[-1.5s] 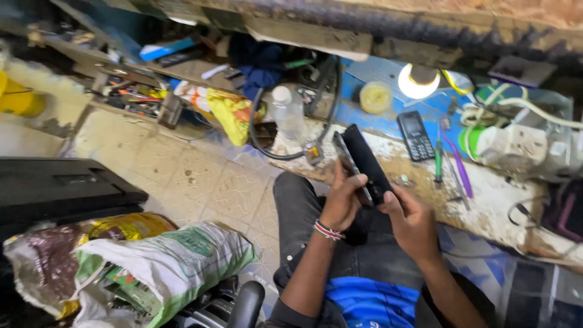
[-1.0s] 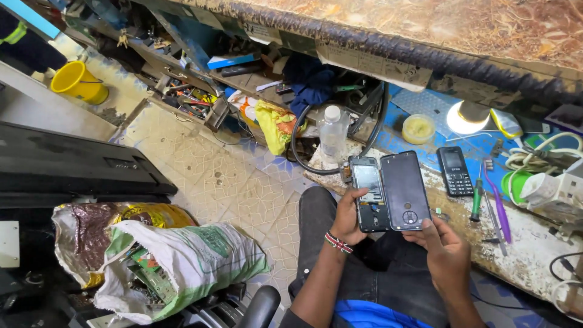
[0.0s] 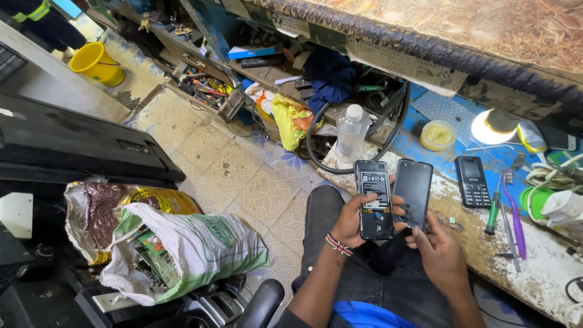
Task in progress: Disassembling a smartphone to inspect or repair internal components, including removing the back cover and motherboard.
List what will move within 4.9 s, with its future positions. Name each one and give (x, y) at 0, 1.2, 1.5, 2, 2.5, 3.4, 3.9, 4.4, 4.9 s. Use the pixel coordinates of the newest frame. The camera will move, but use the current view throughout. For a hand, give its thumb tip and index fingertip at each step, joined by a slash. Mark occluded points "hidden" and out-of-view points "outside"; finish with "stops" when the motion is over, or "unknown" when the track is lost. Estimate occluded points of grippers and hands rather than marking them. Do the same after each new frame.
black smartphone body with battery: (374, 200) (377, 203) (377, 204) (377, 204) (382, 211) (422, 272) (433, 250) (436, 228) (419, 219)
dark blue phone back cover: (411, 194) (400, 207) stops
left hand: (375, 196)/(394, 180) (375, 198)/(398, 183) (375, 198)/(397, 183) (374, 199)/(397, 183) (378, 204)/(409, 193) (418, 239)/(438, 262) (377, 205)/(449, 255) (372, 199)/(419, 229) (383, 207)/(413, 219)
right hand: (415, 230)/(431, 211) (468, 253)/(470, 246) (463, 253)/(466, 244) (470, 252)/(475, 239) (479, 246)/(479, 237) (453, 239)/(438, 245) (480, 233)/(461, 230) (485, 241)/(472, 235) (448, 252)/(438, 234)

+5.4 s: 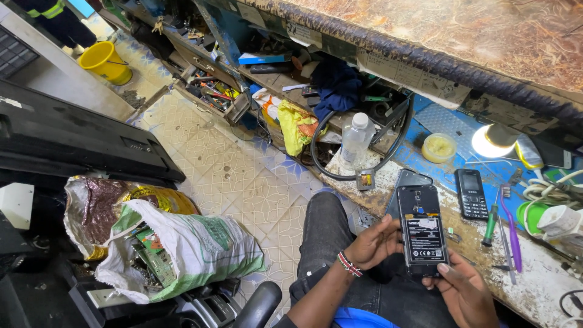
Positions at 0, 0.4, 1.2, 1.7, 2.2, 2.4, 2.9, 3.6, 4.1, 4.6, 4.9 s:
black smartphone body with battery: (423, 230) (422, 231) (422, 231) (422, 231) (422, 231) (421, 231) (420, 231) (403, 230) (401, 228) (397, 234) (394, 236)
left hand: (390, 217)/(417, 224) (391, 218)/(418, 226) (393, 218)/(419, 225) (396, 222)/(418, 224) (398, 223)/(419, 224) (398, 224)/(418, 225) (406, 228)/(416, 230) (404, 225)/(427, 218) (385, 210)/(426, 215) (403, 230)/(418, 221) (404, 227)/(415, 220)
right hand: (442, 263)/(431, 244) (440, 263)/(429, 245) (439, 263)/(429, 245) (434, 262)/(426, 243) (431, 263)/(424, 246) (431, 263)/(425, 244) (430, 264)/(423, 243) (406, 268)/(396, 268) (402, 265)/(395, 271) (400, 274)/(390, 277) (396, 276)/(388, 280)

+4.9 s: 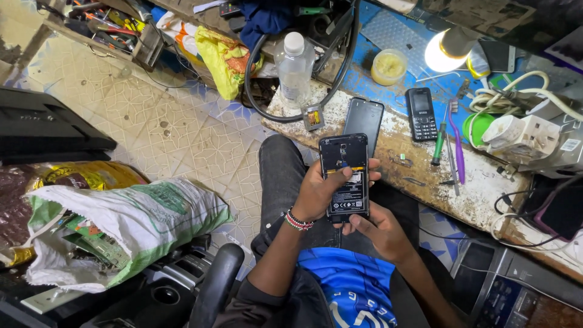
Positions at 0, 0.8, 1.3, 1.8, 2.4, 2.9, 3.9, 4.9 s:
black smartphone body with battery: (346, 178) (346, 179) (346, 179) (344, 180) (317, 183) (324, 183) (330, 184) (334, 186)
green screwdriver: (440, 139) (440, 139) (440, 139) (440, 139) (440, 139) (440, 139) (445, 151) (389, 192)
left hand: (355, 169)/(366, 159) (306, 152)/(361, 151) (302, 154)/(358, 153) (304, 156)/(359, 154) (278, 152)/(339, 147) (290, 151)/(347, 148) (297, 152)/(356, 155) (306, 154)/(359, 155)
right hand: (351, 217)/(344, 221) (352, 219)/(342, 226) (351, 220)/(340, 225) (349, 219)/(339, 226) (386, 176)/(373, 180) (434, 154)/(453, 138) (462, 160)/(456, 151) (385, 201)/(394, 185)

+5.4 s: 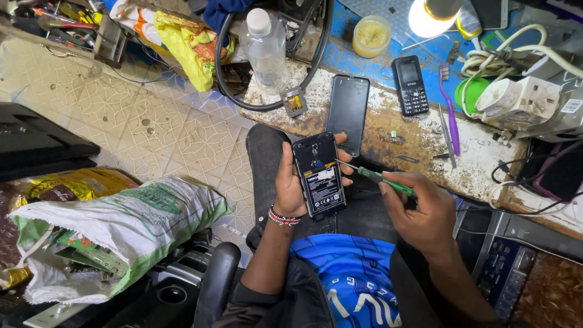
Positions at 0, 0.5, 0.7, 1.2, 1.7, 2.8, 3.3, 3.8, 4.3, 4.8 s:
black smartphone body with battery: (320, 176) (322, 174) (319, 171) (303, 172) (299, 175) (311, 190) (328, 193) (301, 179) (305, 181) (309, 179)
green screwdriver: (381, 179) (373, 171) (363, 166) (379, 168) hidden (388, 139) (394, 155) (361, 176) (361, 176) (361, 166)
left hand: (286, 145)/(342, 137) (297, 147)/(340, 135) (293, 143)/(334, 132) (272, 139)/(318, 133) (267, 141)/(311, 137) (275, 160)/(325, 150) (302, 145)/(359, 160) (262, 149)/(319, 139) (268, 152)/(322, 141) (289, 155)/(325, 141)
right hand: (384, 186)/(387, 172) (368, 174)/(378, 170) (369, 176)/(362, 169) (377, 178)/(371, 159) (348, 159)/(357, 181) (376, 142)/(359, 145) (396, 162)/(397, 145) (370, 187)/(369, 174) (371, 188)/(369, 175) (367, 173)/(373, 173)

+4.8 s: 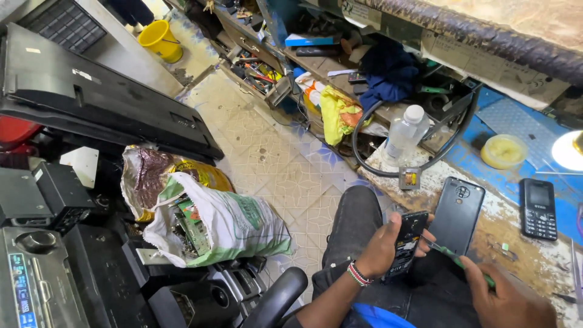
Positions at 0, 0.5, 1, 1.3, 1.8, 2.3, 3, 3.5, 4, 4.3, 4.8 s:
black smartphone body with battery: (405, 244) (407, 245) (411, 237) (412, 237) (415, 242) (412, 246) (417, 256) (427, 264) stops
green screwdriver: (457, 261) (469, 258) (475, 249) (476, 251) (483, 251) (487, 260) (479, 265) (491, 268) (495, 266) stops
left hand: (398, 215)/(432, 220) (394, 207)/(434, 221) (394, 197)/(438, 214) (396, 197)/(441, 214) (400, 199)/(450, 221) (398, 198)/(448, 218) (406, 206)/(457, 232) (416, 215)/(468, 242) stops
right hand: (464, 270)/(469, 275) (471, 269)/(472, 251) (480, 257)/(478, 238) (481, 257)/(479, 245) (490, 259)/(489, 246) (499, 268)/(498, 255) (478, 267)/(476, 255) (468, 266)/(460, 253) stops

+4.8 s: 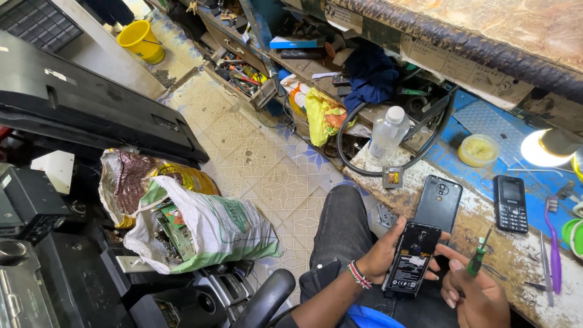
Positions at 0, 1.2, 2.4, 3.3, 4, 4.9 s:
black smartphone body with battery: (412, 260) (400, 247) (399, 252) (402, 253) (402, 253) (408, 250)
green screwdriver: (477, 258) (461, 256) (448, 249) (456, 250) (459, 249) (476, 257)
left hand: (403, 217)/(447, 237) (388, 208)/(431, 218) (396, 216)/(425, 223) (398, 216)/(428, 225) (398, 215)/(430, 226) (397, 207)/(441, 222)
right hand: (454, 261)/(442, 248) (471, 273)/(471, 260) (456, 260)/(454, 247) (464, 258)/(464, 244) (462, 259)/(467, 245) (485, 264)/(484, 253)

